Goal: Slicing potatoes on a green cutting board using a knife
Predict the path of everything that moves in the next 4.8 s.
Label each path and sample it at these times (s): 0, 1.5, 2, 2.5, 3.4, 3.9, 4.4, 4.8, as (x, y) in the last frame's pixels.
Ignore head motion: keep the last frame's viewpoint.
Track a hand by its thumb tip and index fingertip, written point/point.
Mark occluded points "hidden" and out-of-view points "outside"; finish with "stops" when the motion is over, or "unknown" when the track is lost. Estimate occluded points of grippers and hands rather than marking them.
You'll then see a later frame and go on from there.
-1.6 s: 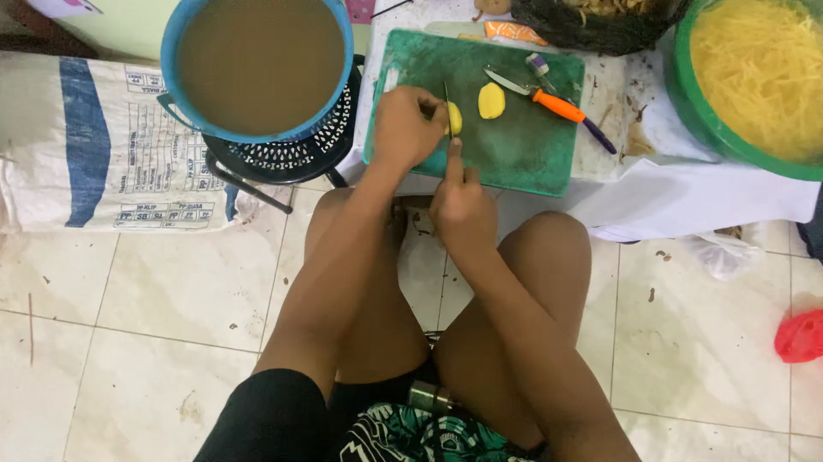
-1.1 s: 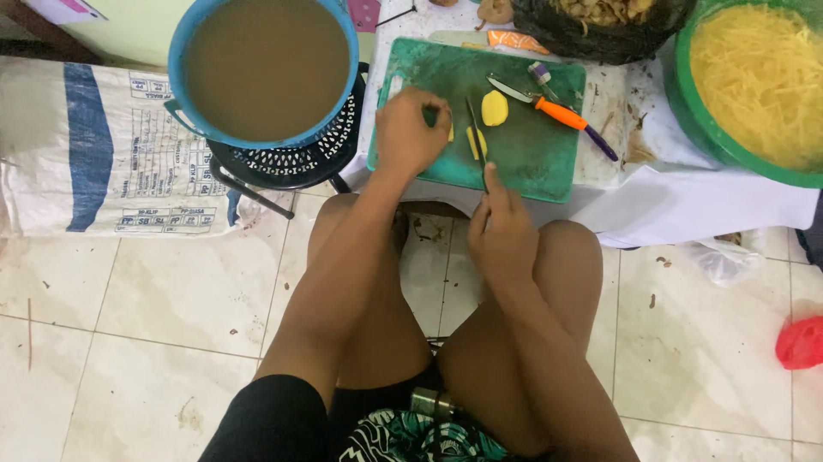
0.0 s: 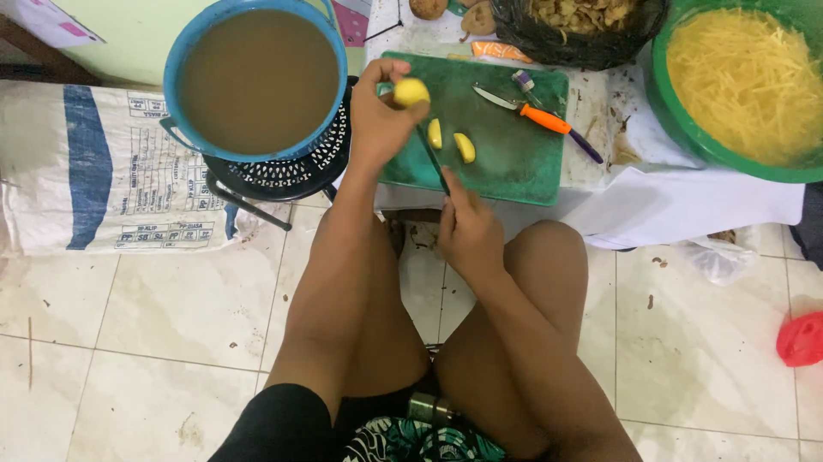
black-handled kitchen knife: (436, 164) (458, 151) (449, 152) (447, 150) (471, 152) (456, 150) (443, 158) (446, 154)
peeled potato piece: (410, 91) (438, 139) stops
left hand: (418, 109)/(407, 70) (427, 147)/(427, 130) (428, 135)/(428, 133) stops
right hand: (450, 203)/(447, 168) (473, 194)/(467, 156) (467, 196)/(457, 160) (461, 197)/(454, 155) (484, 191)/(481, 158) (471, 191)/(464, 155) (450, 207)/(445, 167) (455, 203)/(450, 165)

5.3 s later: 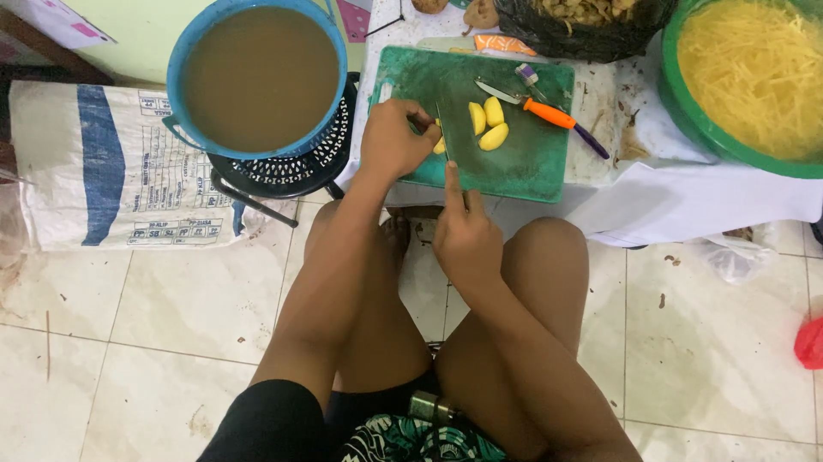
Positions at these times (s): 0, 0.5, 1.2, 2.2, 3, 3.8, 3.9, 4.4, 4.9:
black-handled kitchen knife: (447, 151) (446, 154) (443, 143) (444, 148) (474, 149) (458, 150) (454, 151) (447, 153) (447, 152)
left hand: (429, 130)/(428, 131) (430, 130)/(427, 132) (429, 129)/(426, 132) (428, 128)/(429, 132) (441, 143)/(462, 126) (430, 131)/(436, 121) (432, 131)/(437, 125) (433, 130)/(430, 130) (433, 128)/(430, 130)
right hand: (456, 205)/(449, 163) (454, 208)/(449, 166) (449, 196)/(449, 150) (452, 201)/(450, 158) (489, 194)/(473, 158) (468, 195)/(470, 158) (466, 198)/(464, 159) (458, 205)/(451, 163) (455, 205)/(451, 161)

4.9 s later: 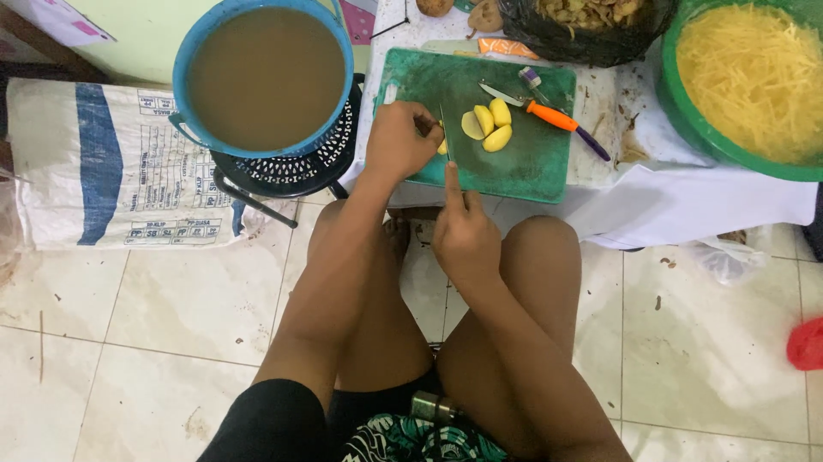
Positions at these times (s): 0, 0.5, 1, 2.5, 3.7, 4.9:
black-handled kitchen knife: (447, 153) (445, 145) (447, 154) (472, 145) (479, 178) (421, 213)
left hand: (434, 129)/(431, 131) (431, 130)/(429, 133) (431, 131)/(431, 133) (432, 129)/(438, 109) (454, 96)/(468, 72) (339, 75)/(369, 64)
right hand: (455, 205)/(452, 162) (451, 198)/(450, 151) (452, 204)/(451, 160) (486, 188)/(469, 155) (479, 195)/(480, 155) (444, 240)/(422, 210)

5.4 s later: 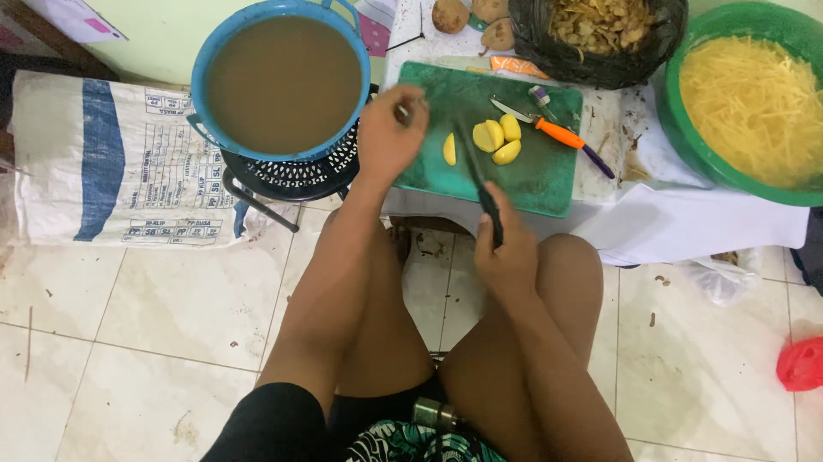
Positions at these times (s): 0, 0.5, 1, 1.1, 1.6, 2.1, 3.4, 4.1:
black-handled kitchen knife: (476, 176) (463, 176) (464, 170) (465, 170) (463, 171) (465, 169) (474, 175) (458, 178)
left hand: (421, 110)/(423, 95) (442, 147)/(444, 143) (444, 147)/(439, 147) (443, 146)/(441, 147) (443, 148)/(439, 149) (438, 150)/(436, 152) (442, 157)/(448, 154) (438, 152)/(440, 148)
right hand: (485, 221)/(489, 183) (471, 214)/(470, 177) (474, 213)/(473, 177) (474, 214)/(475, 176) (471, 217)/(470, 179) (470, 219)/(469, 177) (483, 212)/(484, 179) (466, 219)/(467, 184)

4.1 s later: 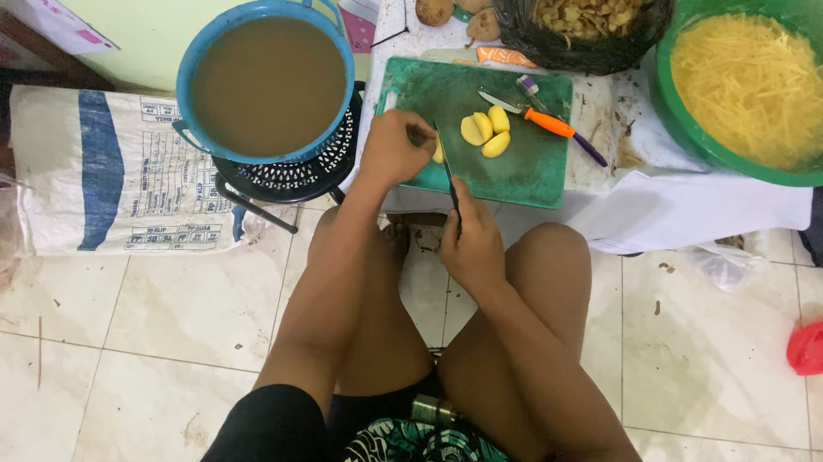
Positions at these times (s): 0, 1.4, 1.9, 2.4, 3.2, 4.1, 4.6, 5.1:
black-handled kitchen knife: (447, 171) (448, 164) (446, 159) (449, 170) (462, 172) (458, 169) (463, 165) (458, 169)
left hand: (429, 145)/(431, 140) (424, 145)/(427, 142) (425, 147)/(428, 143) (427, 146)/(427, 143) (432, 152)/(436, 140) (433, 148)/(434, 144) (434, 155)/(441, 151) (435, 143)/(439, 118)
right hand: (458, 212)/(457, 176) (463, 212)/(455, 170) (460, 208)/(452, 164) (461, 218)/(455, 179) (478, 210)/(468, 175) (464, 207)/(464, 169) (472, 204)/(472, 167) (466, 208)/(465, 170)

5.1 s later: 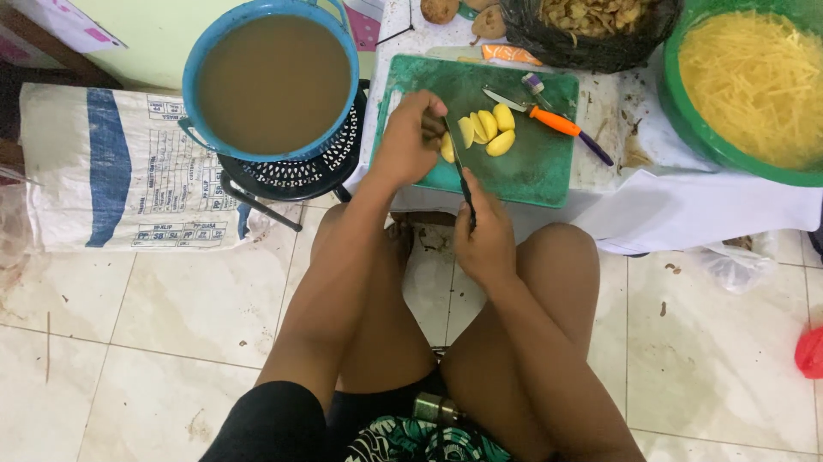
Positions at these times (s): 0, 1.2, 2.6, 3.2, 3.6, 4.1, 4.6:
black-handled kitchen knife: (459, 167) (452, 160) (453, 169) (465, 170) (475, 164) (481, 157) (468, 158)
thin potato slice: hidden hidden hidden (456, 143) (464, 127) (473, 123) (476, 127)
left hand: (436, 141)/(441, 115) (428, 148)/(433, 145) (430, 150)/(433, 143) (435, 151)/(435, 135) (440, 152)/(457, 133) (439, 151)/(458, 124) (434, 161)/(465, 130)
right hand: (468, 205)/(467, 167) (464, 210)/(458, 169) (463, 216)/(459, 176) (485, 217)/(472, 182) (489, 206)/(474, 172) (493, 203)/(478, 168) (484, 204)/(470, 169)

